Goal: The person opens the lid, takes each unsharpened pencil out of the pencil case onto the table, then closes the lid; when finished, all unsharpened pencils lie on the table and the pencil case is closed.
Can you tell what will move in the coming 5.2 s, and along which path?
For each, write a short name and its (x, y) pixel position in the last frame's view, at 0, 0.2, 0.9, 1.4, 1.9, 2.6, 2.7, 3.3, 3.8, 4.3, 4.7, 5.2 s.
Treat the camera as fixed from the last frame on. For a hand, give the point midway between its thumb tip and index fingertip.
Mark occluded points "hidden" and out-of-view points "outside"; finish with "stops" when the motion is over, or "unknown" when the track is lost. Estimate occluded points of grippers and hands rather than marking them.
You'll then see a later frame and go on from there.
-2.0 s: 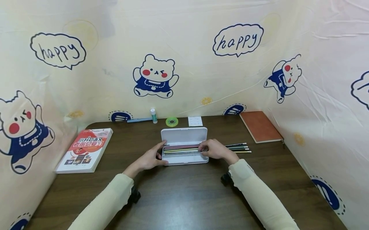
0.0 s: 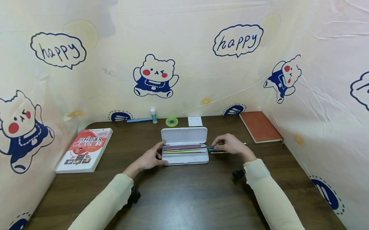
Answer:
dark teal pencil: (195, 148) (203, 147) (226, 150) (228, 152) stops
right hand: (208, 147) (216, 146) (237, 151) (238, 153) (237, 152) (211, 145) (207, 145) (195, 152) (193, 154) (194, 154) (194, 154) (199, 150)

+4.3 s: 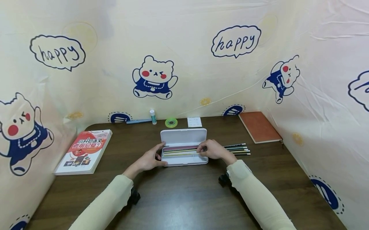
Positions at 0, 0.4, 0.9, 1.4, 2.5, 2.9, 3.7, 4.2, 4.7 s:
yellow pencil: (183, 153) (183, 153) (188, 151) (203, 149) (229, 155) stops
right hand: (193, 154) (193, 154) (199, 151) (214, 148) (239, 155) (238, 154) (225, 148) (207, 146) (195, 152)

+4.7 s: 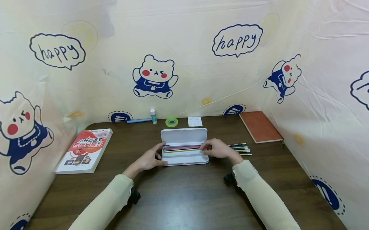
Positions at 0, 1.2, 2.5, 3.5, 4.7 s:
dark blue pencil: (184, 151) (184, 153) (203, 148) (230, 157) (230, 157)
right hand: (196, 152) (193, 155) (215, 148) (240, 156) (226, 148)

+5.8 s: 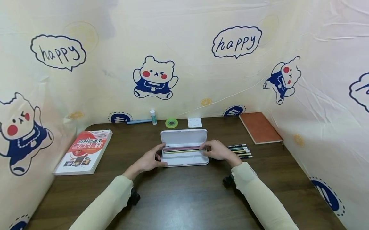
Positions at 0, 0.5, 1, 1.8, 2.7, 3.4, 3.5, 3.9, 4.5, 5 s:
yellow pencil: (183, 151) (183, 151) (183, 152) (183, 153) (184, 154) (197, 151) (201, 151) (218, 151) (230, 159) (230, 160)
right hand: (195, 152) (194, 153) (193, 152) (193, 156) (193, 155) (208, 152) (212, 152) (227, 152) (240, 158) (239, 159)

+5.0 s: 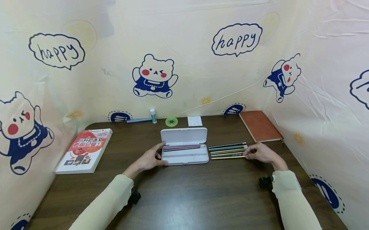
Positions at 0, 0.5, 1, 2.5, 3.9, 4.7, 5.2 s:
red pencil: (184, 148) (184, 148) (184, 148) (184, 152) (194, 150) (222, 152) (231, 160)
right hand: (239, 157) (236, 152) (218, 144) (194, 154) (205, 150) (232, 153) (241, 160)

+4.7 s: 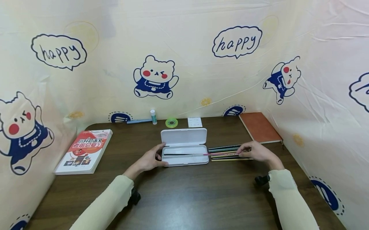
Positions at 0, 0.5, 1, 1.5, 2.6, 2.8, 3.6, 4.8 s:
red pencil: (222, 153) (231, 161) stops
dark green pencil: (183, 155) (183, 155) (183, 155) (183, 155) (183, 155) (183, 155) (184, 154) (197, 151)
right hand: (233, 154) (242, 161) (240, 159) (232, 153) (196, 152) (195, 153) (193, 155) (207, 151)

